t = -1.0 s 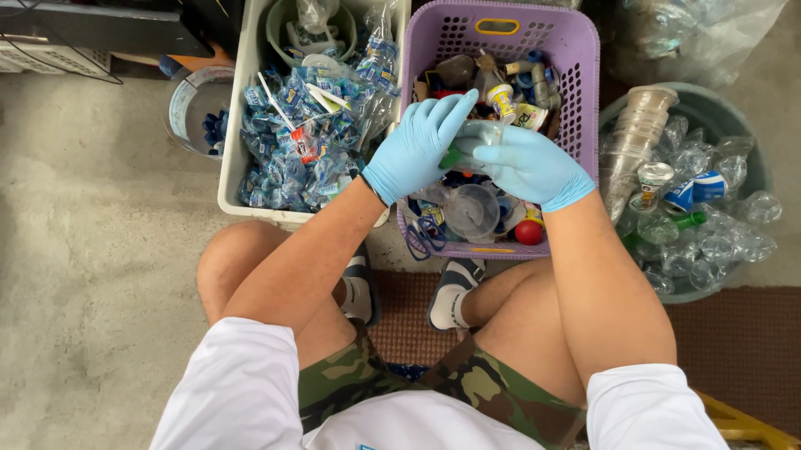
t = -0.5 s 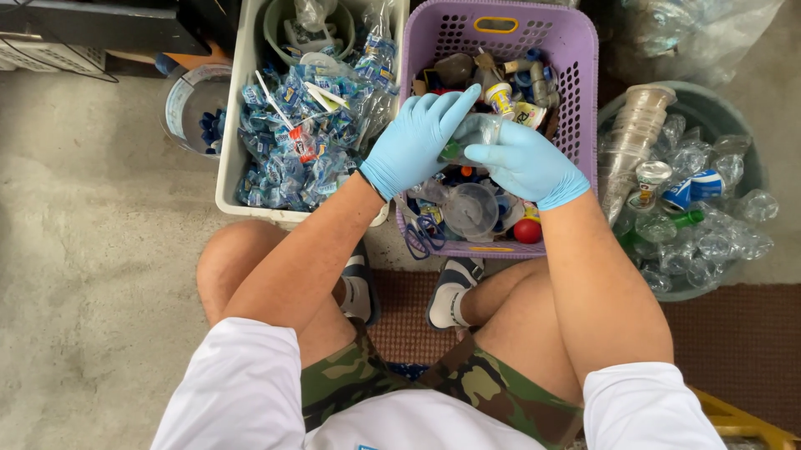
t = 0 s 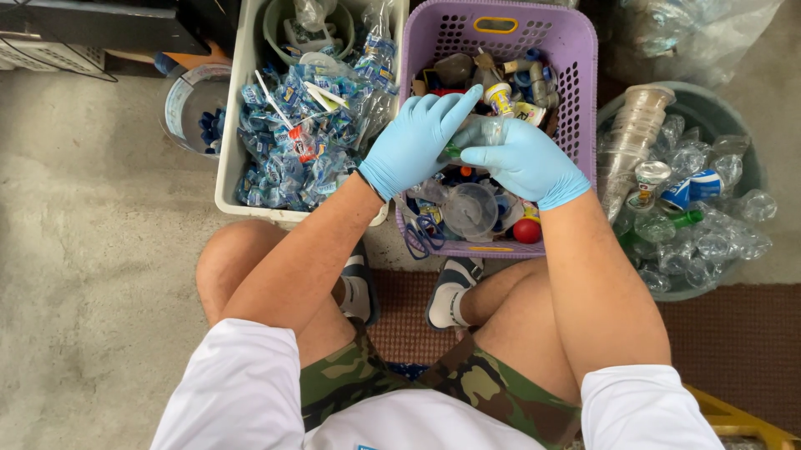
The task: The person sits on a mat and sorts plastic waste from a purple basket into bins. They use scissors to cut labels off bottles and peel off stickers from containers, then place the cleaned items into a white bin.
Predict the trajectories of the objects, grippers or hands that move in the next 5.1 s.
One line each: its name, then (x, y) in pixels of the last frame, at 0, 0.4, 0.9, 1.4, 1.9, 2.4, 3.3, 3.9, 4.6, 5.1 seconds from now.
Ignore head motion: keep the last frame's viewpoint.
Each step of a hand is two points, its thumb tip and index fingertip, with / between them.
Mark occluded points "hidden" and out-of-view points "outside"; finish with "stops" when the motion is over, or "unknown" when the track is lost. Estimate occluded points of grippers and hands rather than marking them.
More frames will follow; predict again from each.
clear plastic cup: (473, 135) (475, 134) (431, 98) (344, 91) (338, 148) (311, 114) (356, 133) (378, 144) (372, 154) (385, 150)
clear plastic cup: (427, 190) (427, 190) (427, 190) (427, 190) (427, 190) (424, 187) (420, 99) (402, 134) (381, 153) (388, 150)
left hand: (448, 149)/(479, 90) (448, 152)/(481, 92) (417, 111)/(424, 52) (389, 120)/(352, 52) (400, 157)/(385, 101) (373, 124)/(357, 83) (410, 152)/(404, 97) (429, 168)/(421, 103) (397, 180)/(392, 126) (401, 187)/(394, 138)
right hand: (453, 157)/(438, 141) (446, 155)/(442, 145) (486, 134)/(483, 127) (433, 121)/(438, 75) (400, 138)/(405, 141) (441, 187)/(420, 178) (452, 108)/(444, 68) (408, 176)/(405, 110) (377, 224)/(367, 155) (378, 226)/(372, 170)

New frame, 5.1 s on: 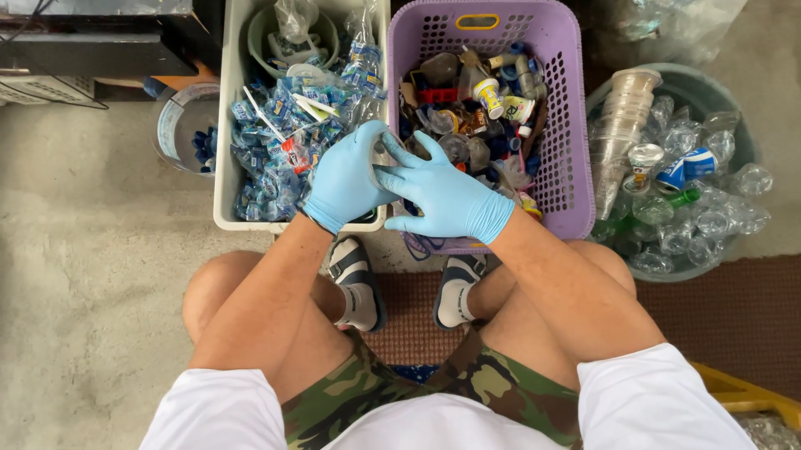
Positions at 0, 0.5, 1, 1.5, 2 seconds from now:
clear plastic cup: (379, 156) (415, 140) (441, 167) (421, 195) (431, 205)
clear plastic cup: (382, 156) (418, 142) (441, 167) (422, 196) (431, 205)
left hand: (398, 191)/(387, 143) (423, 157)/(417, 102) (423, 136)/(410, 79) (412, 132)/(407, 94) (406, 123)/(406, 84)
right hand: (379, 231)/(368, 176) (411, 183)/(401, 161) (442, 187)/(452, 192) (425, 208)/(427, 210) (467, 133)/(471, 122)

